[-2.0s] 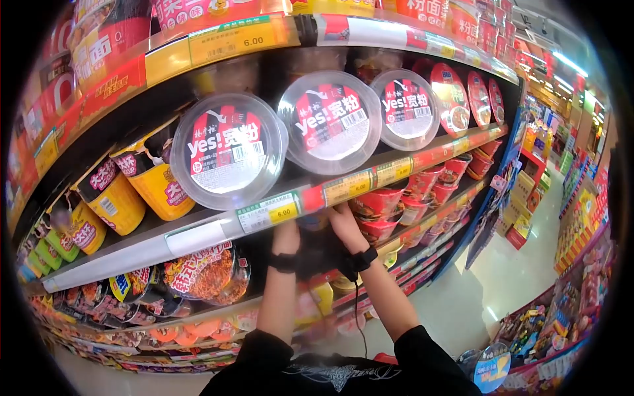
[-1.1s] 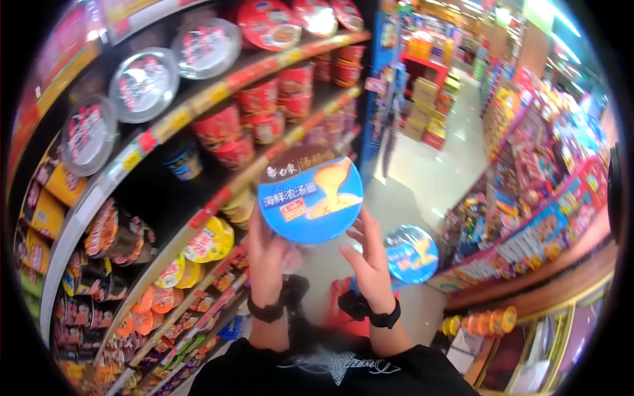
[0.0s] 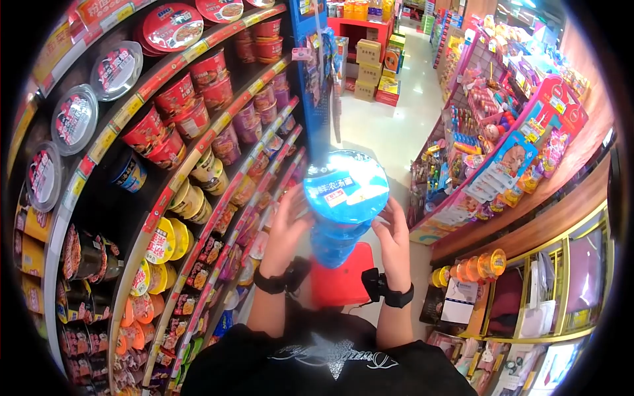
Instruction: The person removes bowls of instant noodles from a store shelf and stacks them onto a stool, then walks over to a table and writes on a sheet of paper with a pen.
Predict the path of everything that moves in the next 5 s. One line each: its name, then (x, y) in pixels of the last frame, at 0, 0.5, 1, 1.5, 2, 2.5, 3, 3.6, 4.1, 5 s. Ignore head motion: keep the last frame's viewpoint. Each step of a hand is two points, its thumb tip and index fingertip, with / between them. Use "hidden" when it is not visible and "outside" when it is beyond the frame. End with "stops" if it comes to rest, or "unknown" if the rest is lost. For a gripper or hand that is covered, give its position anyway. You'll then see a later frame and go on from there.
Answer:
blue seafood noodle bowl: (128, 171) (128, 171) (128, 171) (128, 171) (128, 180) (129, 190) (123, 192) (234, 164) (369, 161) (366, 156)
left hand: (308, 220)/(302, 185) (295, 215)/(290, 181) (211, 208)/(201, 180) (128, 212)/(124, 197) (107, 198)/(112, 191) (104, 202)/(107, 194) (106, 209)/(108, 199) (202, 214)/(191, 167) (355, 208)/(309, 140) (351, 204)/(312, 143)
right hand: (374, 223)/(385, 196) (401, 221)/(417, 192) (269, 242)/(258, 232) (156, 202)/(153, 198) (123, 180)/(121, 169) (133, 189)/(131, 179) (137, 200)/(137, 176) (256, 226)/(285, 157) (386, 213)/(424, 166) (378, 213)/(414, 167)

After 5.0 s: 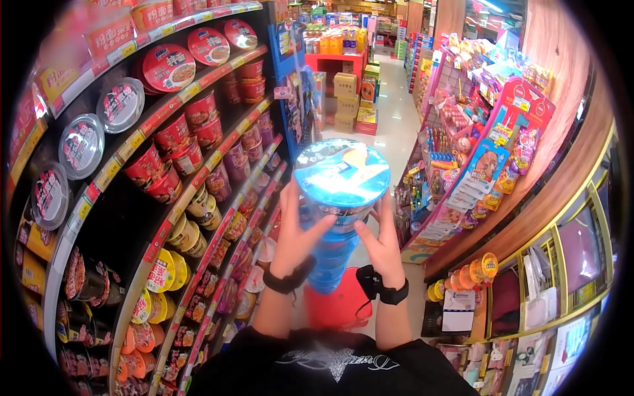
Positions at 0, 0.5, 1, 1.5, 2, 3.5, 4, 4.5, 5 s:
blue seafood noodle bowl: (337, 229) (337, 229) (337, 229) (337, 229) (337, 229) (337, 229) (334, 213) (334, 215) (320, 211)
blue seafood noodle bowl: (341, 176) (342, 172) (288, 180) (178, 195) (129, 229) (123, 245) stops
left hand: (333, 216)/(298, 171) (331, 215)/(295, 165) (270, 230)/(233, 185) (164, 231)/(136, 208) (120, 247)/(101, 242) (262, 223)/(224, 194) (324, 218)/(308, 196) (325, 220)/(313, 204) (304, 231)/(284, 203)
right hand: (357, 222)/(383, 182) (354, 220)/(382, 179) (298, 233)/(323, 179) (180, 226)/(185, 180) (131, 238)/(128, 209) (306, 219)/(316, 180) (369, 227)/(383, 204) (364, 233)/(363, 219) (352, 232)/(353, 212)

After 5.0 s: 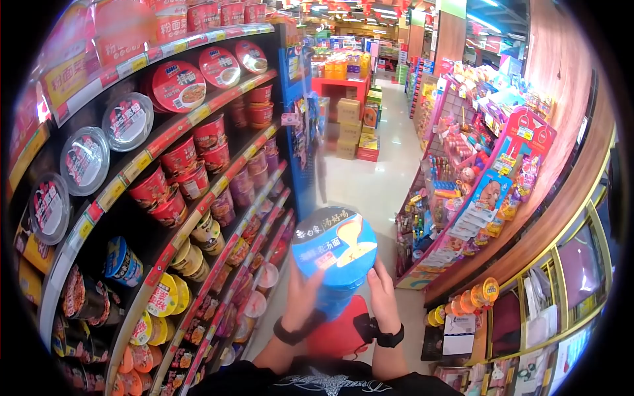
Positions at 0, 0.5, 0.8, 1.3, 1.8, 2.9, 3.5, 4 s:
blue seafood noodle bowl: (334, 247) (256, 246) (197, 243) (114, 249) (97, 249) (105, 252) (102, 244) (100, 238)
left hand: (321, 270)/(301, 241) (243, 271)/(226, 245) (198, 270)/(179, 251) (125, 273)/(105, 266) (109, 259)/(90, 258) (117, 256)/(113, 250) (127, 248)/(120, 240) (203, 235)/(202, 217)
right hand: (368, 270)/(368, 250) (292, 269)/(296, 245) (230, 258)/(234, 237) (140, 252)/(140, 236) (115, 239)/(115, 227) (113, 240)/(110, 246) (131, 223)/(129, 228) (235, 228)/(236, 211)

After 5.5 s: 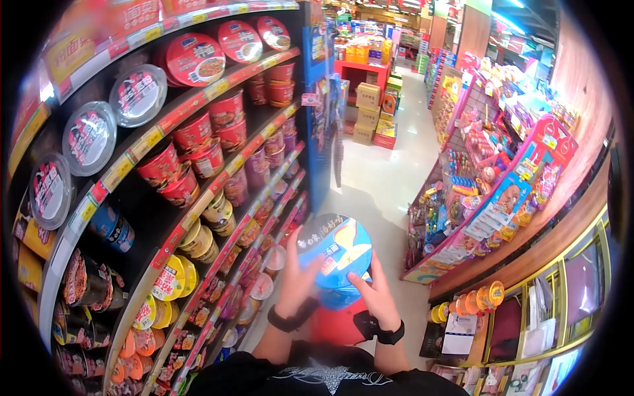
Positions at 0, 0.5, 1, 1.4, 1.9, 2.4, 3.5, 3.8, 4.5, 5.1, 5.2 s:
blue seafood noodle bowl: (334, 251) (228, 235) (147, 221) (148, 214) (143, 210) (139, 207) stops
blue seafood noodle bowl: (350, 273) (350, 273) (350, 273) (350, 273) (350, 273) (350, 273) (350, 273) (350, 273) (314, 238) (178, 215) (162, 215)
left hand: (321, 257)/(302, 228) (208, 244)/(186, 222) (134, 237)/(122, 228) (133, 230)/(127, 221) (128, 218)/(126, 207) (135, 226)/(133, 216) (339, 262)/(329, 251) (336, 268)/(329, 259) (295, 251)/(291, 230) (170, 235)/(156, 217) (156, 235)/(142, 218)
right hand: (351, 276)/(366, 244) (240, 258)/(249, 224) (153, 225)/(154, 202) (150, 219)/(153, 202) (138, 206)/(137, 203) (142, 204)/(146, 197) (377, 270)/(386, 257) (366, 283)/(373, 271) (331, 264)/(345, 236) (199, 235)/(202, 199) (183, 233)/(183, 198)

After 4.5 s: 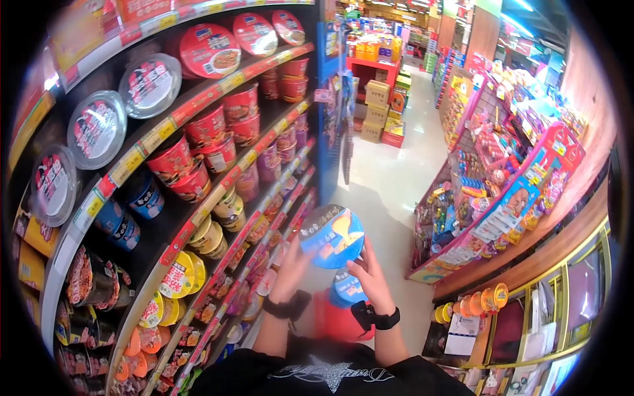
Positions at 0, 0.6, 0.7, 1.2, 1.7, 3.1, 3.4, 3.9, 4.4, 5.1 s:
blue seafood noodle bowl: (332, 237) (194, 212) (177, 211) (138, 200) hidden (136, 184) stops
blue seafood noodle bowl: (350, 287) (350, 287) (350, 287) (350, 287) (350, 287) (350, 287) (350, 287) (355, 283) (338, 248) (168, 218)
left hand: (313, 250)/(308, 229) (183, 233)/(168, 213) (168, 232)/(152, 214) (125, 216)/(117, 207) (124, 202)/(121, 191) (322, 244)/(317, 226) (352, 266)/(343, 259) (344, 280)/(348, 280) (308, 254)/(309, 242) (161, 246)/(135, 224)
right hand: (349, 263)/(363, 235) (214, 233)/(217, 195) (197, 231)/(197, 194) (146, 196)/(148, 174) (141, 188)/(139, 179) (360, 248)/(358, 236) (376, 274)/(381, 264) (373, 288)/(372, 284) (362, 259)/(362, 246) (186, 234)/(185, 199)

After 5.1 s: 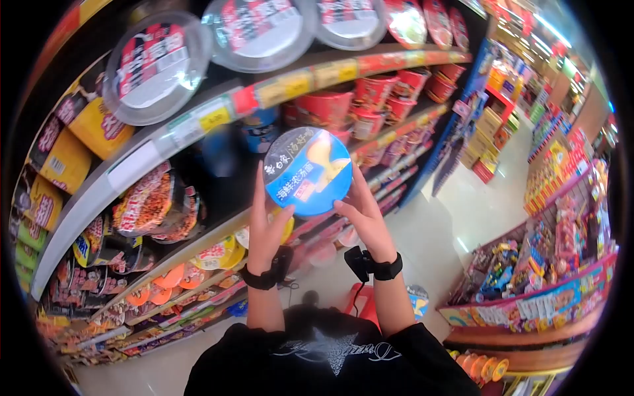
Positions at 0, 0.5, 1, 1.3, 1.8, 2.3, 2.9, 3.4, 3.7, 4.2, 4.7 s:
blue seafood noodle bowl: (307, 171) (236, 174) (231, 175) stops
blue seafood noodle bowl: (416, 301) (416, 301) (416, 301) (416, 301) (416, 301) (416, 301) (412, 304) (441, 258) (435, 210) (301, 147) (287, 148)
left hand: (293, 206)/(262, 163) (246, 209)/(197, 184) (230, 202)/(201, 188) (241, 206)/(205, 195) (395, 249)/(364, 219) (429, 289)/(413, 273) (410, 300)/(407, 299) (420, 262)/(422, 251) (410, 231)/(406, 196) (282, 182)/(258, 146) (288, 181)/(260, 146)
right hand: (337, 205)/(346, 162) (253, 183)/(257, 147) (238, 190)/(249, 145) (266, 186)/(282, 151) (433, 243)/(438, 226) (442, 299)/(449, 292) (416, 310)/(418, 306) (452, 274)/(454, 262) (447, 238)/(456, 213) (329, 180)/(336, 142) (311, 168)/(320, 136)

